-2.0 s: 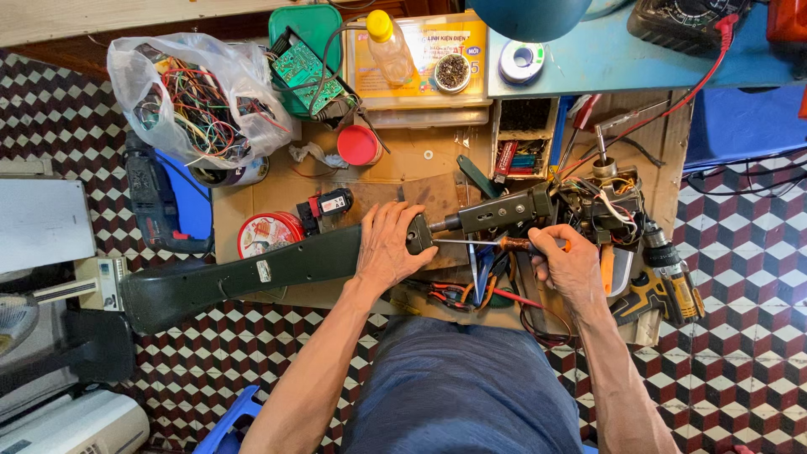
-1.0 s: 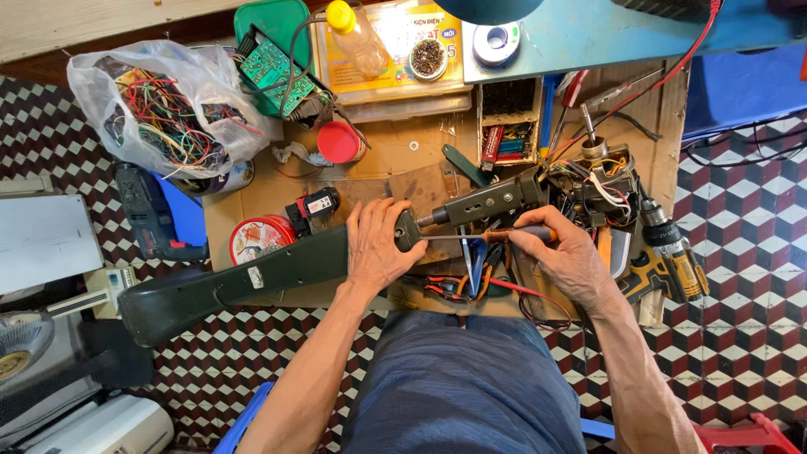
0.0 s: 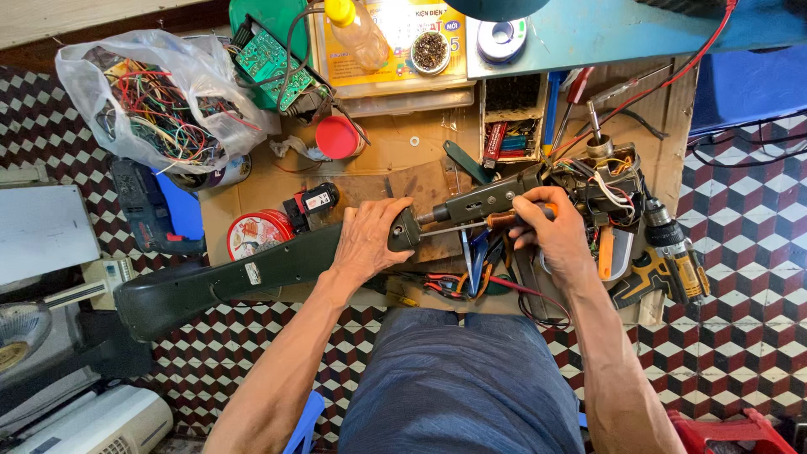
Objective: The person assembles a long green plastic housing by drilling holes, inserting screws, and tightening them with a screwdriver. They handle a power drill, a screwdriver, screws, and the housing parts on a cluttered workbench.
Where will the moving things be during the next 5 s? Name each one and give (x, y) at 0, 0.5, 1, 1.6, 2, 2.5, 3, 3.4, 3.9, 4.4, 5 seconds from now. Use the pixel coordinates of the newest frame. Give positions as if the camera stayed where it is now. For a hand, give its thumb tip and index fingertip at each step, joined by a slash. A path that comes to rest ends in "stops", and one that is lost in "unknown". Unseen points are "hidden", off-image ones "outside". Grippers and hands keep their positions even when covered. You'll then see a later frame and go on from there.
long dark green plastic housing: (275, 267) (270, 269) (267, 273) (262, 273) stops
orange and black screwdriver: (494, 222) (493, 225) (485, 225) (486, 231) (488, 234) (483, 228) (480, 228) (481, 231) (485, 230) (485, 229) (477, 228)
left hand: (407, 257)/(406, 200) (410, 257)/(405, 204) (423, 249)/(402, 208) (415, 249)/(397, 209) stops
right hand: (518, 205)/(521, 202) (515, 204)/(524, 202) (506, 208)/(517, 199) (503, 216)/(518, 213) (508, 213)/(521, 215) (501, 208)/(515, 200) stops

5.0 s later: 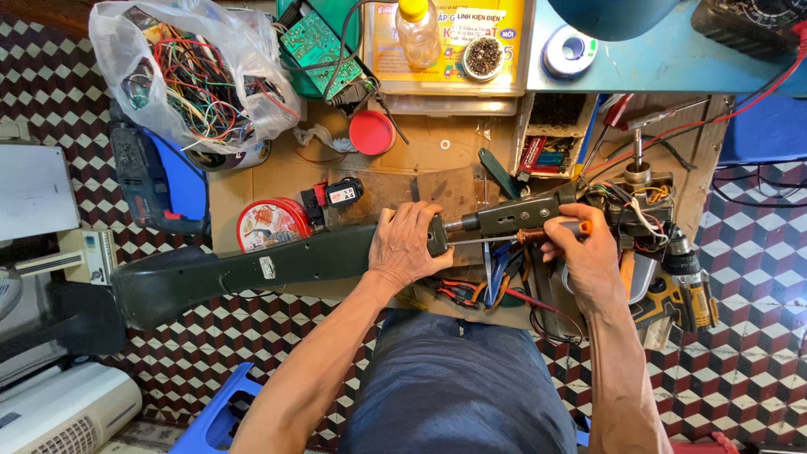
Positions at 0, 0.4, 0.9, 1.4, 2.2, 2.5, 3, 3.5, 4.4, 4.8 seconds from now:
right hand: (551, 220)/(560, 210) (550, 219)/(561, 207) (551, 216)/(561, 208) (547, 211)/(562, 215) (555, 217)/(565, 203) (559, 213)/(564, 214) (552, 218)/(559, 211) (560, 222)/(565, 217) (553, 219)/(560, 213) (555, 223)/(557, 227)

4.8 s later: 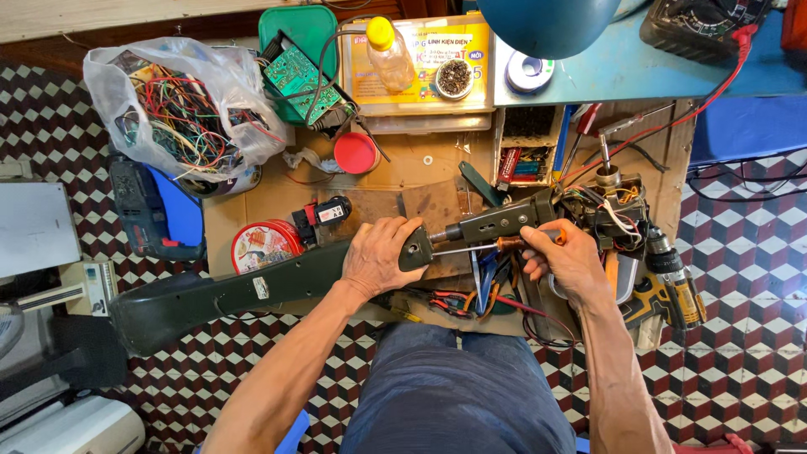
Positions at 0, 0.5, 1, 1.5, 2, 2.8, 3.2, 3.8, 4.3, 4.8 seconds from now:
orange and black screwdriver: (502, 245) (505, 239) (502, 235) (501, 233) (505, 232) (506, 212) (502, 215) stops
right hand: (527, 231)/(530, 234) (535, 222)/(533, 228) (526, 216)/(530, 225) (527, 211)/(534, 226) (533, 214)/(531, 225) (540, 196)/(536, 206) (539, 200)/(535, 208) (537, 201)/(533, 209) (532, 198)/(531, 214) (526, 204)/(531, 212)

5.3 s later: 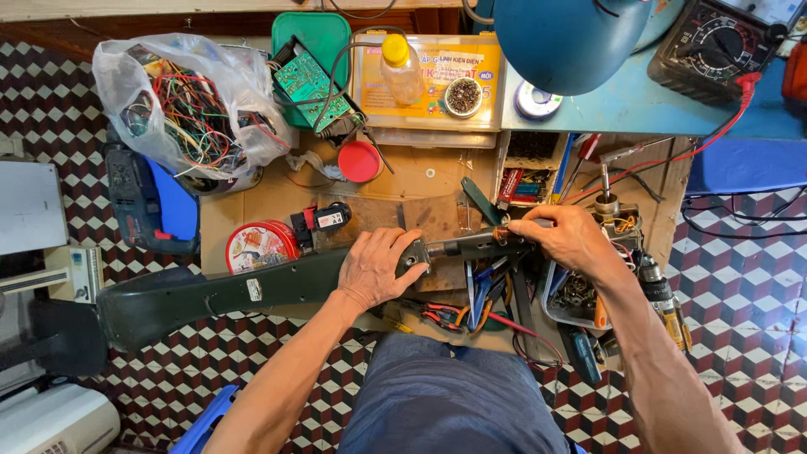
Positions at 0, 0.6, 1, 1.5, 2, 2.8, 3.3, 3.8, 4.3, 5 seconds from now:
long dark green plastic housing: (275, 285) (271, 283) (266, 288) (275, 286) (275, 288) (268, 294) (273, 290) (281, 296) (275, 291) (266, 304)
orange and black screwdriver: (499, 235) (496, 236) (492, 236) (498, 237) (496, 236) (489, 239) (496, 243) (492, 252) (472, 254) (496, 317)
left hand: (422, 267)/(415, 232) (421, 271)/(411, 233) (438, 252)/(442, 240) (438, 248)/(438, 240) (437, 250)/(433, 242) (430, 253)/(423, 241) (427, 257)/(423, 241) (441, 251)/(439, 247) (431, 246)/(436, 239) (460, 238)/(458, 234)
right hand: (515, 226)/(520, 230) (510, 248)/(511, 233) (508, 245)/(505, 232) (533, 244)/(541, 231) (546, 235)/(539, 227) (527, 241)/(523, 235) (527, 248)/(519, 235) (498, 258)/(505, 245) (479, 251)/(483, 245) (502, 322)/(515, 324)

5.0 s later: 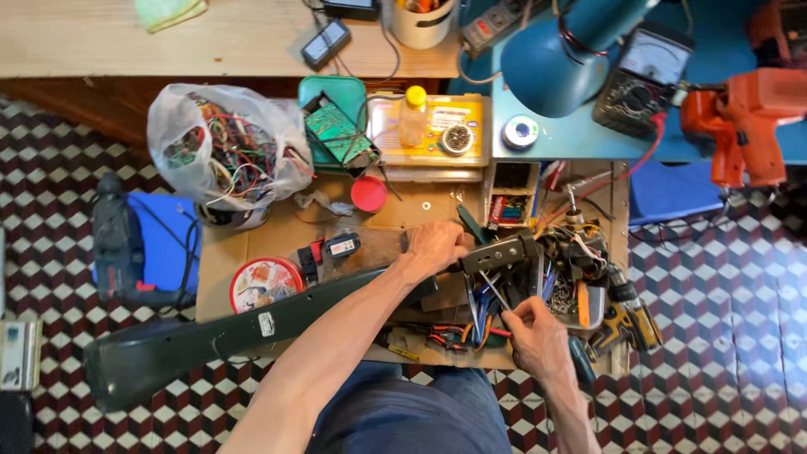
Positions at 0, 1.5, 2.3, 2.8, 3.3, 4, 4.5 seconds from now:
orange and black screwdriver: (504, 304) hidden hidden hidden (515, 283) stops
small metal screw: hidden (406, 216) (405, 221) (432, 235) (447, 264) (440, 264) (442, 258)
left hand: (461, 248)/(458, 246) (403, 218)/(404, 213) (410, 220)/(403, 217) (420, 232)/(429, 237) (446, 280)/(454, 281) (437, 290)/(430, 245) (437, 293)/(430, 247)
right hand: (508, 313)/(517, 316) (495, 298)/(486, 295) (509, 295)/(499, 293) (466, 251)/(462, 242) (460, 267)/(465, 254) (445, 264)/(439, 258) (445, 253)/(447, 252)

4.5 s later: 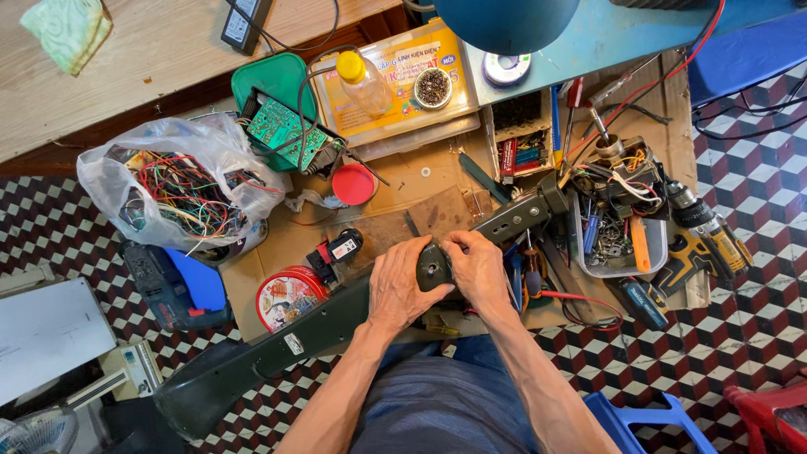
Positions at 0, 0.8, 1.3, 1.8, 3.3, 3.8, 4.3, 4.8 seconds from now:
small metal screw: (445, 245) (444, 243) (428, 260) (403, 273) hidden hidden hidden hidden
left hand: (447, 288)/(426, 239) (449, 289)/(428, 240) (419, 265)/(419, 244) (390, 287)/(398, 279) (264, 410)/(260, 407) (262, 411)/(257, 410) (269, 371)/(266, 363) (399, 215)/(404, 206)
right hand: (446, 240)/(450, 234) (444, 241)/(446, 251) (439, 246)/(437, 262) (408, 263)/(415, 284) (372, 364)/(371, 315) (373, 361)/(375, 311) (375, 365)/(385, 343) (486, 389)/(491, 371)

